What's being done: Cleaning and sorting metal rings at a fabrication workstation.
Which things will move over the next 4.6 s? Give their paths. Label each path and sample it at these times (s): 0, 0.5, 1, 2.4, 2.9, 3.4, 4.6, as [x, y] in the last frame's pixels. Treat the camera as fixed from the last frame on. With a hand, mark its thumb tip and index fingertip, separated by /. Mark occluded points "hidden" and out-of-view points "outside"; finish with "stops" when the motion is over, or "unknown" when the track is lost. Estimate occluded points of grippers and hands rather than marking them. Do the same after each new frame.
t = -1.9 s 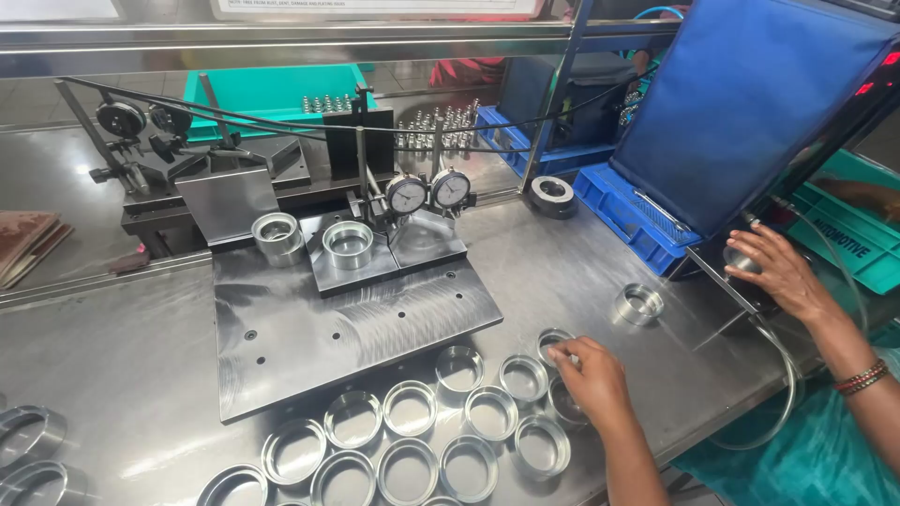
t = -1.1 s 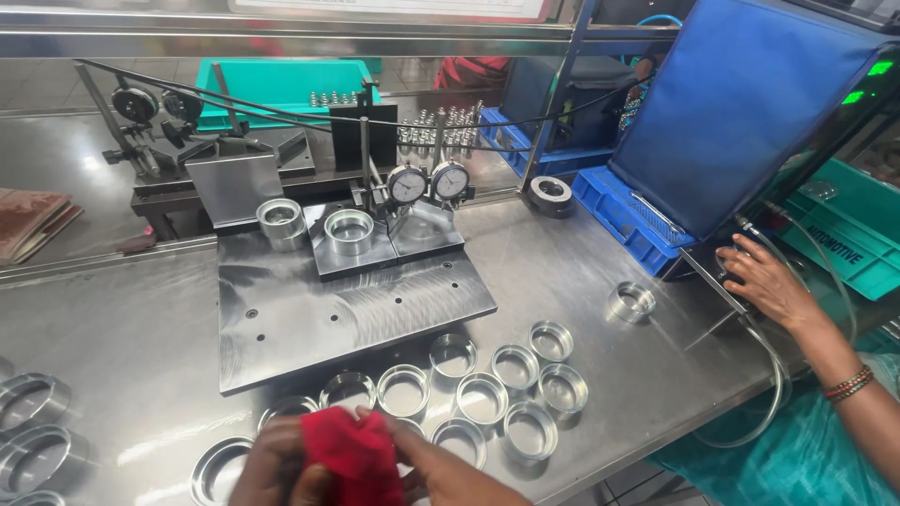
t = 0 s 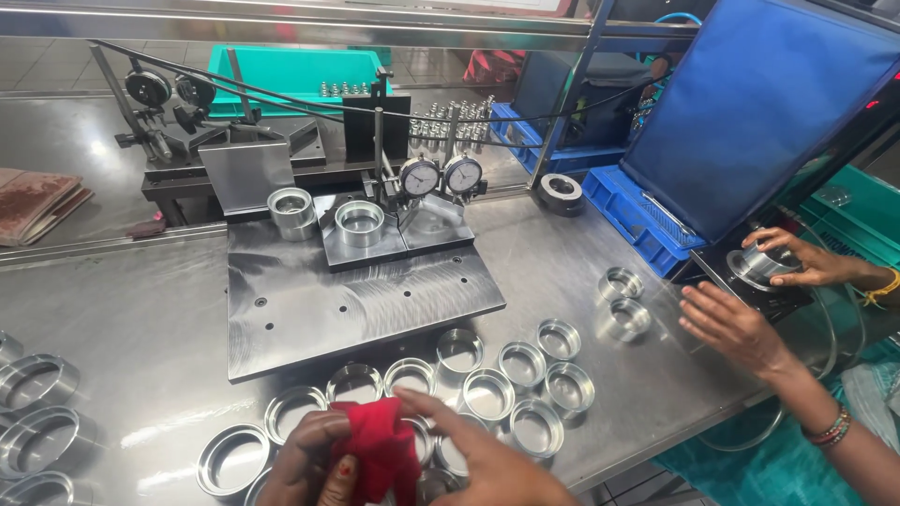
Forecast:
red cloth: [377, 447] [411, 446] [440, 435] [397, 452] [391, 425] [391, 450] [349, 460]
metal ring: [233, 461] [233, 461] [233, 461] [233, 461] [233, 461] [233, 461] outside
left hand: [345, 452]/[347, 424] [384, 482]/[375, 461] [326, 472]/[330, 461] [103, 495]/[36, 440] unknown
right hand: [420, 505]/[405, 395] [442, 441]/[414, 392] [468, 424]/[440, 408] [400, 502]/[374, 457] [369, 478]/[359, 456] [380, 492]/[366, 471] [369, 505]/[322, 487]

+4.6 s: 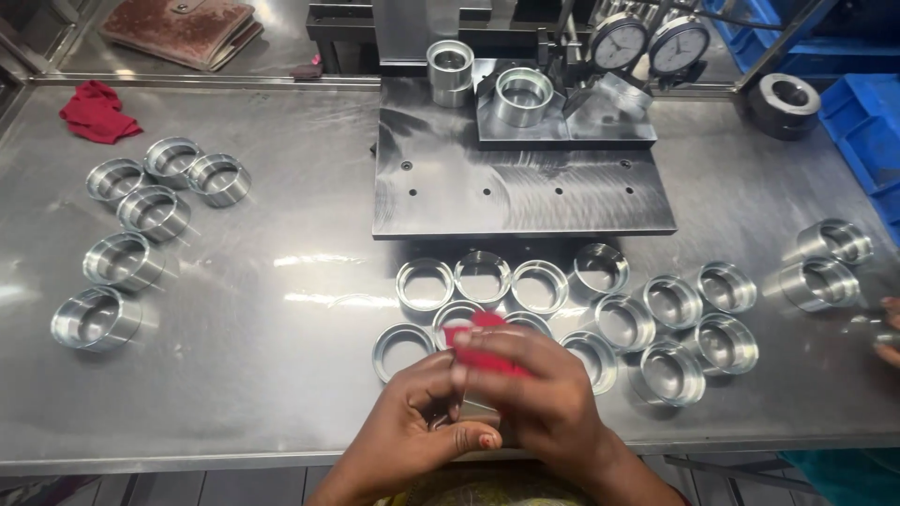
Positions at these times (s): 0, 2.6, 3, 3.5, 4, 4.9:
red cloth: [487, 344] [503, 373] [497, 358] [558, 400] [542, 357] [526, 341]
metal ring: [471, 394] [219, 350] stops
metal ring: [405, 354] [494, 388] [498, 384] [509, 355] [432, 385] [292, 338]
metal ring: [425, 285] [425, 285] [425, 285] [425, 285] [425, 285] [400, 311]
left hand: [494, 437]/[498, 403] [458, 389]/[469, 380] [496, 417]/[494, 392] [457, 372]/[483, 319] [381, 343]/[460, 301] [407, 351]/[398, 337]
right hand: [497, 392]/[459, 361] [488, 395]/[467, 356] [492, 378]/[470, 347] [549, 395]/[541, 345] [542, 376]/[528, 325] [563, 380]/[513, 344]

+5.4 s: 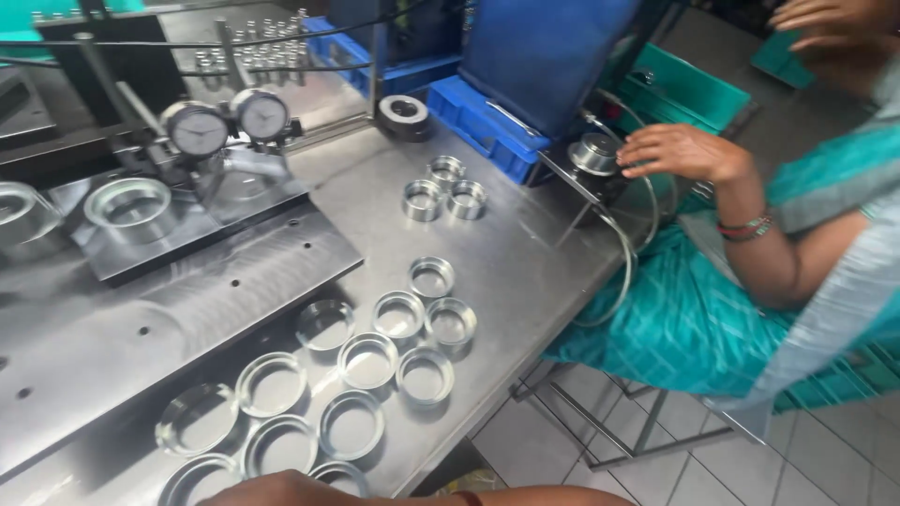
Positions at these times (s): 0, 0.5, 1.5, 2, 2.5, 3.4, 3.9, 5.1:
red cloth: [248, 488] outside [261, 504] [284, 491] outside [355, 501] [317, 467] [312, 427]
metal ring: [201, 485] [201, 485] [201, 485] [203, 505] outside outside outside outside
right hand: [290, 498]/[231, 482] outside [284, 493]/[220, 458] [323, 465]/[242, 444] outside outside/[292, 478] [290, 477]/[272, 449] outside/[286, 451]

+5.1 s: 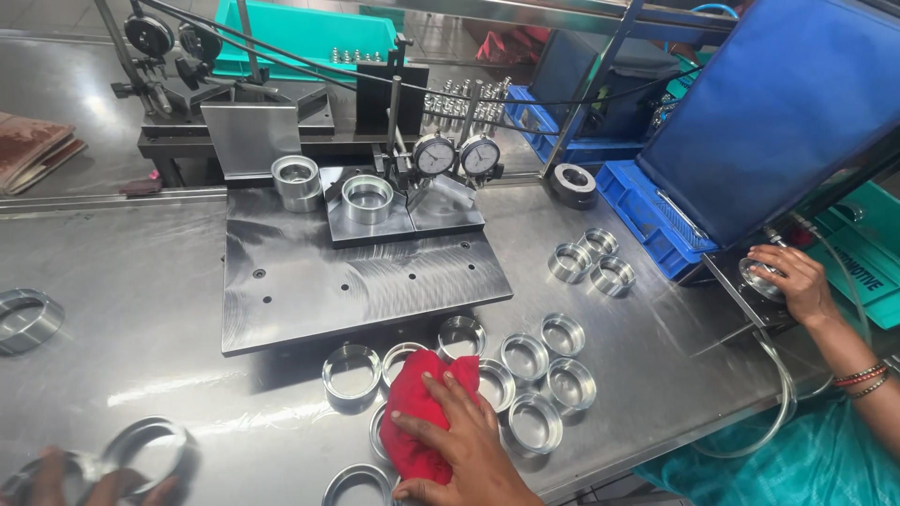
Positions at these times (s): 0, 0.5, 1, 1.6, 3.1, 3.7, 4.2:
red cloth: [426, 410] [426, 411] [408, 410] [361, 443] [435, 424] [372, 464] [380, 465]
metal ring: [148, 455] hidden hidden outside stops
metal ring: [357, 489] [357, 489] [334, 471] [342, 504] [205, 443] stops
metal ring: [350, 374] [350, 374] [350, 374] [350, 374] [350, 374] [357, 489] [376, 503]
right hand: [396, 501]/[399, 421] [411, 486]/[394, 433] [442, 456]/[414, 404] [372, 484]/[334, 462] [450, 460]/[412, 411] [408, 481]/[366, 436] [371, 505]/[347, 470]

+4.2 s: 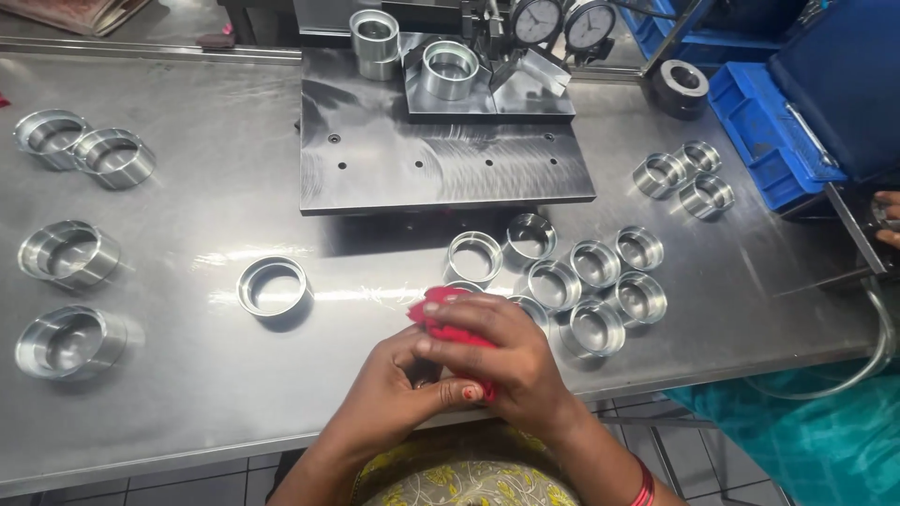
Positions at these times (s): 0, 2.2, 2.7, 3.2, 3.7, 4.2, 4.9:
red cloth: [453, 330] [539, 302] [653, 281] [637, 273] [622, 254] [617, 260] [471, 361]
metal ring: [439, 368] hidden hidden hidden hidden [191, 335] [191, 335]
metal ring: [482, 377] [482, 377] [482, 377] [471, 372] [459, 367] [446, 361] [460, 374]
metal ring: [461, 318] [461, 318] [461, 318] [452, 306] [453, 297] [428, 293] [428, 293]
metal ring: [474, 257] [474, 257] [474, 257] [480, 255] [484, 245] [447, 247] [447, 247]
metal ring: [638, 298] [638, 298] [633, 303] [618, 301] [603, 299] [585, 297] [586, 293]
metal ring: [530, 236] [530, 236] [530, 236] [534, 244] [537, 236] [499, 239] [499, 239]
metal ring: [526, 315] [526, 315] [526, 315] [528, 327] [527, 330] [502, 349] [502, 349]
metal ring: [638, 249] [638, 249] [637, 254] [640, 246] [637, 240] [591, 239] [593, 244]
right hand: [440, 365]/[422, 328] [535, 333]/[515, 297] [661, 281]/[659, 248] [618, 285]/[625, 258] [590, 280]/[591, 266] [600, 264]/[620, 239] [493, 376]/[461, 328]

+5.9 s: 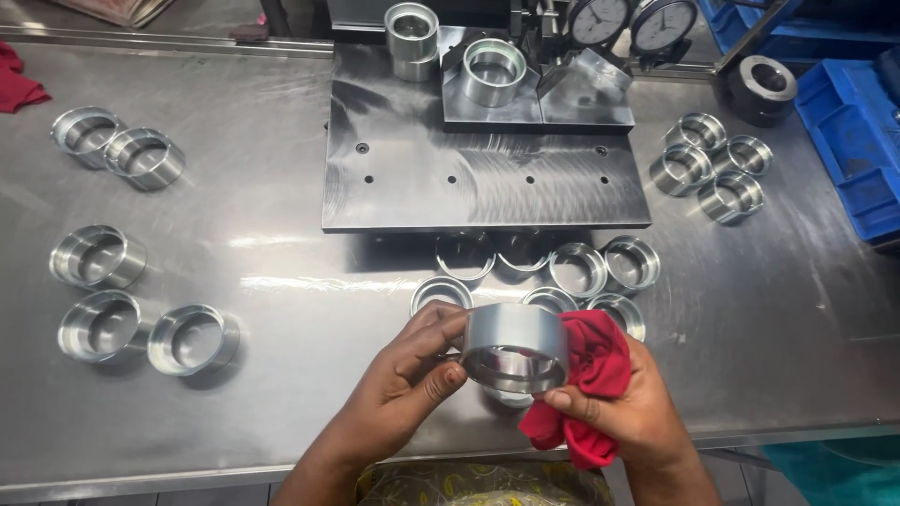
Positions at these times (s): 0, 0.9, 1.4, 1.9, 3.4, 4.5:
red cloth: [588, 382] [546, 309] [561, 349] [517, 398] [551, 319] [522, 379]
metal ring: [515, 347] [347, 347] [285, 326] stops
metal ring: [442, 299] [442, 299] [451, 346] [505, 413] [351, 351] [354, 358]
metal ring: [465, 254] [465, 254] [465, 254] [465, 254] [465, 254] [495, 407]
left hand: [465, 372]/[486, 324] [381, 375]/[371, 294] [453, 372]/[442, 362] [513, 466]/[490, 436] [427, 347]/[444, 301] [529, 449]/[515, 422]
right hand: [556, 397]/[550, 337] [531, 346]/[535, 276] [554, 368]/[547, 314] [506, 403]/[469, 341] [544, 348]/[550, 290] [524, 414]/[484, 369]

